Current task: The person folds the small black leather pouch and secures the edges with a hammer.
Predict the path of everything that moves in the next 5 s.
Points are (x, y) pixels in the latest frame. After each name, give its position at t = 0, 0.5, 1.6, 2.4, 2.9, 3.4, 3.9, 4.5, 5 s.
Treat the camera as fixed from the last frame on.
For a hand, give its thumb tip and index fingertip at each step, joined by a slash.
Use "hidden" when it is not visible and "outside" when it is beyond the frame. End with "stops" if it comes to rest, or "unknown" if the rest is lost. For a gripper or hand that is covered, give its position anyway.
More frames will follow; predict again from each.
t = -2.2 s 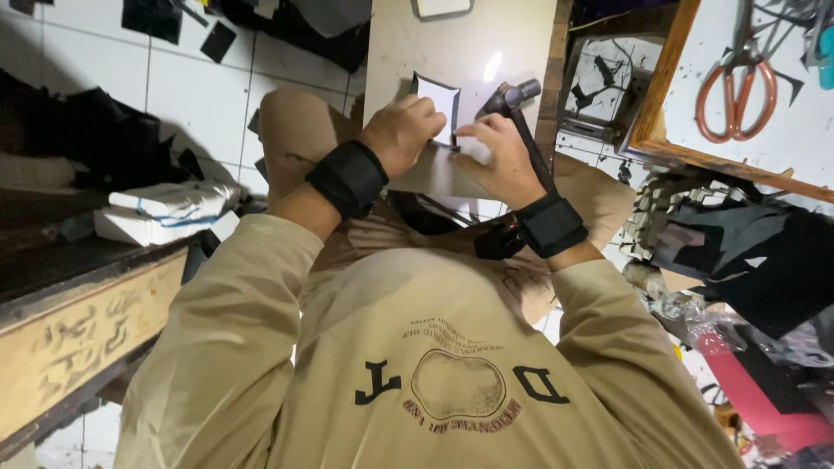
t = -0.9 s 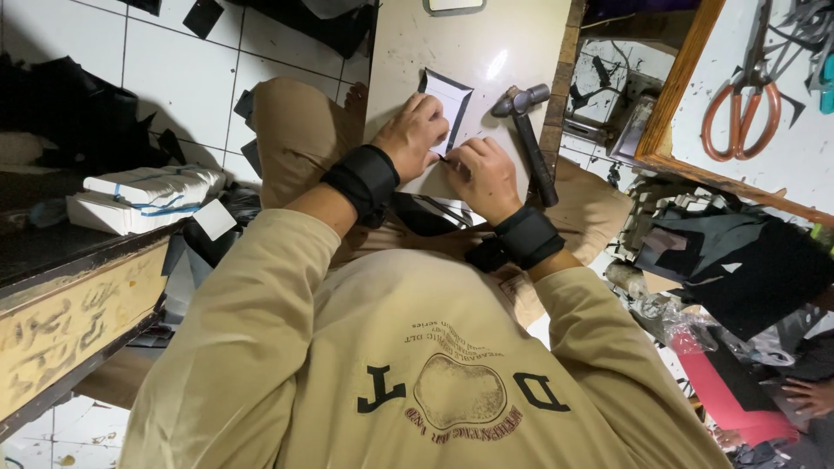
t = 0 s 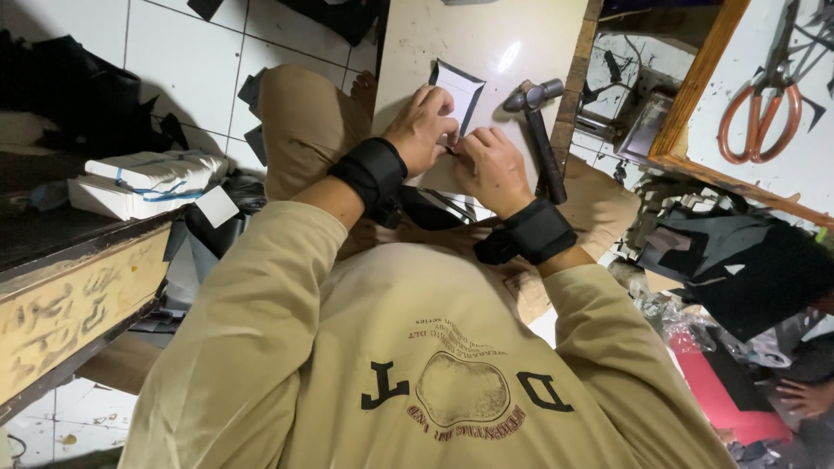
left hand: (444, 150)/(447, 143) (437, 152)/(446, 149) (438, 152)/(434, 106) (439, 153)/(433, 122) (428, 149)/(430, 128) (433, 155)/(431, 131) (426, 151)/(431, 133) (434, 155)/(431, 133) (432, 154)/(430, 134)
right hand: (460, 163)/(460, 150) (459, 158)/(457, 153) (453, 158)/(455, 152) (457, 157)/(456, 155) (444, 162)/(450, 160) (448, 169)/(445, 160) (448, 162)/(449, 156) (455, 169)/(450, 163) (455, 170)/(449, 155)

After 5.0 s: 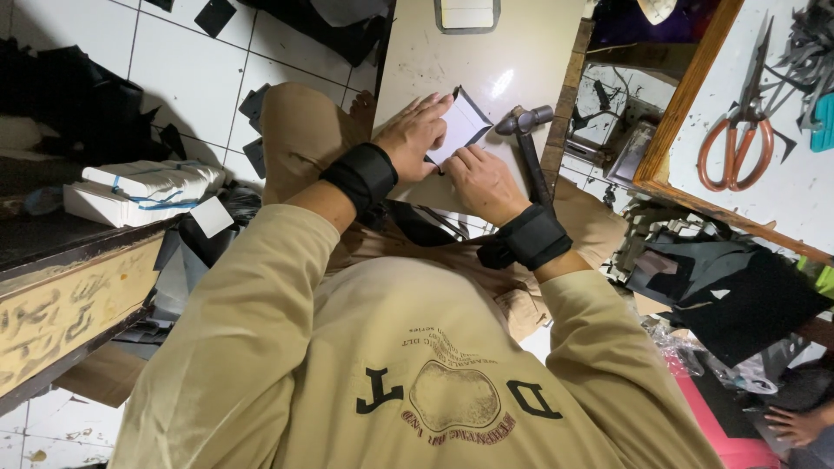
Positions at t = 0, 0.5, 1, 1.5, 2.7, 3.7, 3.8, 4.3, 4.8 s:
small black leather pouch with white backing: (457, 128) (458, 127) (457, 127) (457, 126) (458, 125) (468, 139) (481, 147) (500, 135) (488, 147)
left hand: (432, 166)/(432, 146) (425, 161)/(431, 147) (428, 165)/(430, 147) (430, 164)/(430, 147) (430, 162)/(431, 146) (459, 149)/(429, 141) (475, 139)/(464, 147) (481, 133)/(479, 117) (467, 144)/(465, 132)
right hand: (455, 181)/(449, 167) (448, 176)/(450, 169) (450, 177)/(448, 167) (449, 176)/(450, 168) (454, 171)/(454, 164) (488, 183)/(481, 144) (503, 172)/(493, 143) (509, 153)/(516, 137) (507, 159)/(550, 112)

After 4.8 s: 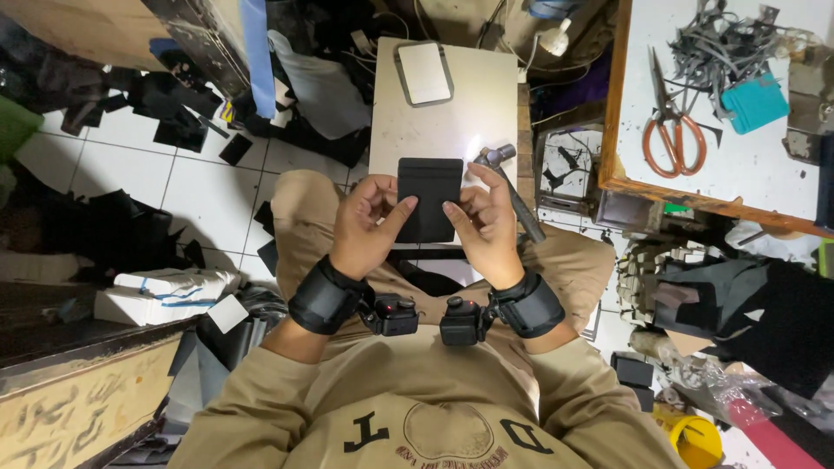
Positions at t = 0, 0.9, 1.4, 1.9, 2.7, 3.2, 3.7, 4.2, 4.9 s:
small black leather pouch with white backing: (429, 201) (409, 187) (413, 180) (405, 204) (398, 195) (400, 199) (413, 221) (404, 213) (400, 205)
ball-peen hammer with black handle: (509, 189) (509, 189) (480, 190) (480, 191) (457, 199) (467, 194) (485, 190) (485, 198) (485, 198)
left hand: (412, 201)/(408, 193) (394, 182)/(384, 180) (404, 178)/(394, 177) (401, 224)/(404, 224) (410, 229)/(408, 226) (429, 234)/(426, 230) (386, 251)/(391, 246) (396, 237)/(395, 205) (407, 229)/(407, 209)
right hand: (447, 207)/(469, 165) (426, 191)/(436, 158) (466, 215)/(476, 192) (485, 207)/(491, 186) (458, 214)/(462, 188) (467, 209)/(469, 184) (484, 207)/(484, 180) (435, 243)/(433, 215) (424, 235)/(424, 228)

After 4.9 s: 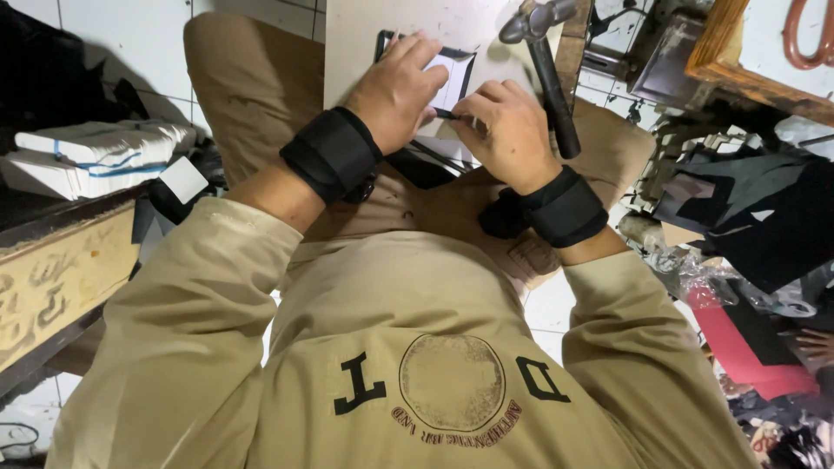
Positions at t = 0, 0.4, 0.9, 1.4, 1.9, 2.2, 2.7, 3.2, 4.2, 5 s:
small black leather pouch with white backing: (427, 76) (423, 80) (424, 83) (423, 83) (421, 87) stops
left hand: (431, 113)/(436, 83) (429, 114)/(437, 83) (428, 115)/(436, 84) (428, 112)/(438, 82) (424, 120)/(433, 89) (424, 120)/(432, 95) (423, 117)/(436, 109) (418, 119)/(434, 119) (419, 115)/(430, 92) (424, 116)/(440, 87)
right hand: (457, 124)/(459, 115) (452, 136)/(450, 121) (449, 130)/(454, 125) (446, 133)/(449, 122) (449, 133)/(451, 130) (445, 131)/(449, 128) (443, 133)/(445, 124) (448, 130)/(446, 126) (439, 135)/(440, 128) (442, 129)/(441, 126)

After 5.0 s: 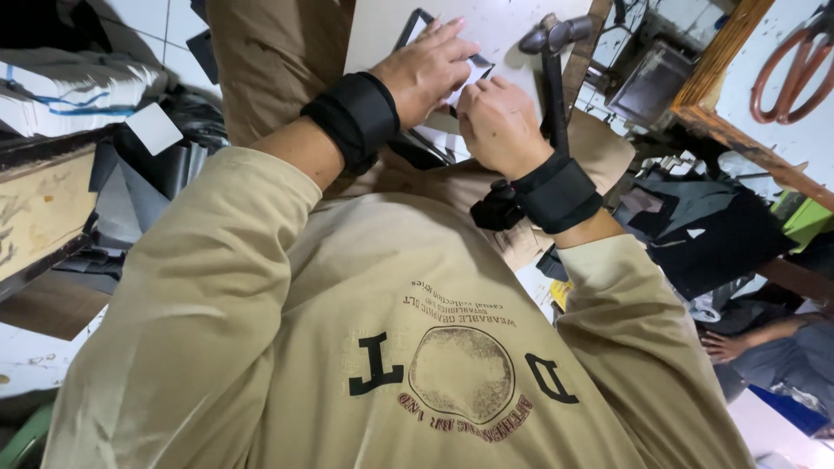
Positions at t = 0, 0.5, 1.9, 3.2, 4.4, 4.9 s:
ball-peen hammer with black handle: (554, 81) (554, 81) (554, 81) (502, 77) (488, 137) (548, 81)
left hand: (447, 99)/(470, 71) (438, 99)/(446, 81) (446, 104)/(460, 67) (446, 85)/(455, 75) (439, 83)/(447, 83) (445, 79)/(458, 77)
right hand: (467, 116)/(467, 113) (461, 125)/(462, 120) (467, 115)/(468, 108) (493, 82)/(508, 50) (477, 142)/(495, 131) (535, 90)/(553, 78)

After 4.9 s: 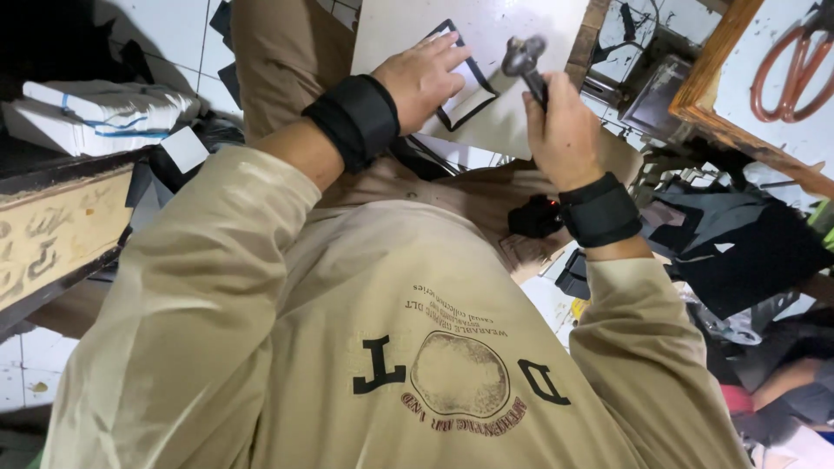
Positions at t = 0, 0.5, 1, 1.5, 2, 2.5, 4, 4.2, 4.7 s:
small black leather pouch with white backing: (455, 77) (452, 72) (519, 68) (534, 78) (500, 82) (457, 72) (457, 61) stops
ball-peen hammer with black handle: (537, 86) (546, 74) (561, 87) stops
left hand: (440, 89)/(452, 87) (448, 112)/(440, 106) (484, 54)/(494, 26) (498, 60)/outside (490, 70)/(498, 44) (444, 115)/(450, 100) (444, 106)/(446, 102) (443, 115)/(446, 114) (442, 119)/(446, 114)
right hand: (526, 96)/(542, 84) (543, 94)/(558, 66) (539, 90)/(548, 102) (557, 78)/(564, 104) (514, 89)/(530, 90) (465, 136)/(462, 118) (466, 133)/(468, 114) (460, 128)/(464, 123) (463, 127)/(464, 123)

